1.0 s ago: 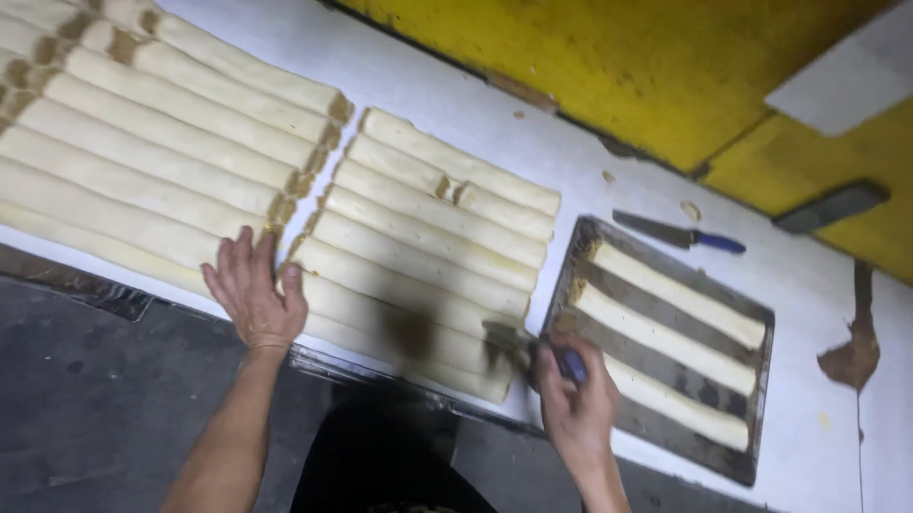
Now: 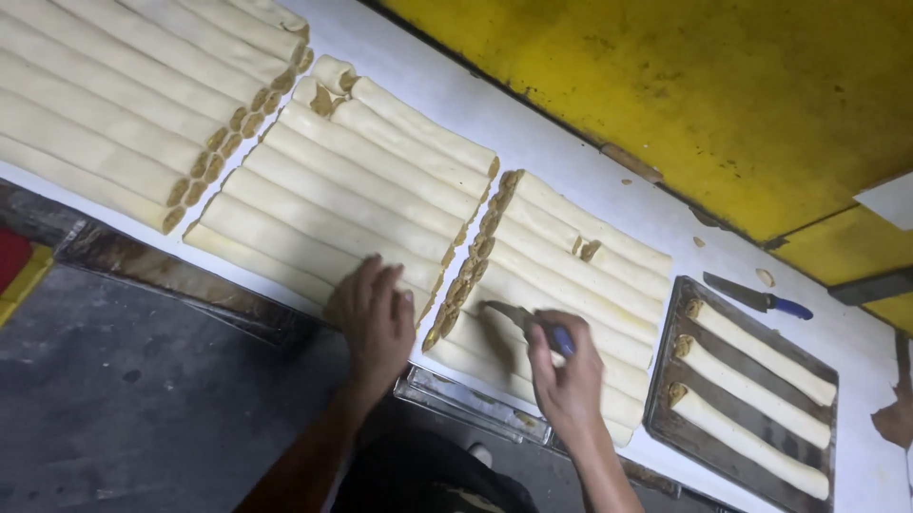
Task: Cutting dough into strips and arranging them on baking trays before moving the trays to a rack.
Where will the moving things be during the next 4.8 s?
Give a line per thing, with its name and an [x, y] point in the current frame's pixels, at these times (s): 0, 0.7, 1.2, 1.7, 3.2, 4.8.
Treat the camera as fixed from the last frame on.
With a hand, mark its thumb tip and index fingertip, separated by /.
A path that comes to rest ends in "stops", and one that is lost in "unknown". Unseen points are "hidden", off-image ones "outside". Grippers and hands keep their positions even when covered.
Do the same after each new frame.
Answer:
curved knife with blue and white handle: [531, 322] [615, 394] [703, 450] [661, 410] [638, 199] [638, 199]
left hand: [407, 292]/[402, 269] [396, 279]/[382, 252] [413, 292]/[391, 260] [404, 289]/[386, 258] [553, 298]/[552, 268] [663, 420]/[674, 388]
right hand: [542, 339]/[552, 323] [635, 408]/[644, 395] [738, 471]/[746, 461] [700, 445]/[714, 430] [672, 268]/[674, 252] [844, 510]/[836, 511]

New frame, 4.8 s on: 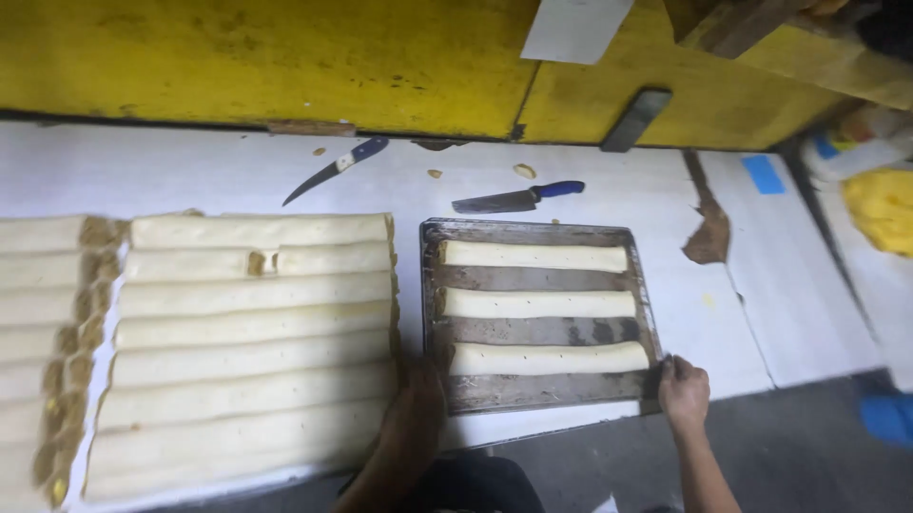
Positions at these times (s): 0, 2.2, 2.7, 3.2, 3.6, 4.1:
metal baking tray with three dough rolls: [539, 309] [549, 474] [491, 489] outside outside outside
left hand: [431, 399]/[429, 359] outside outside outside outside outside

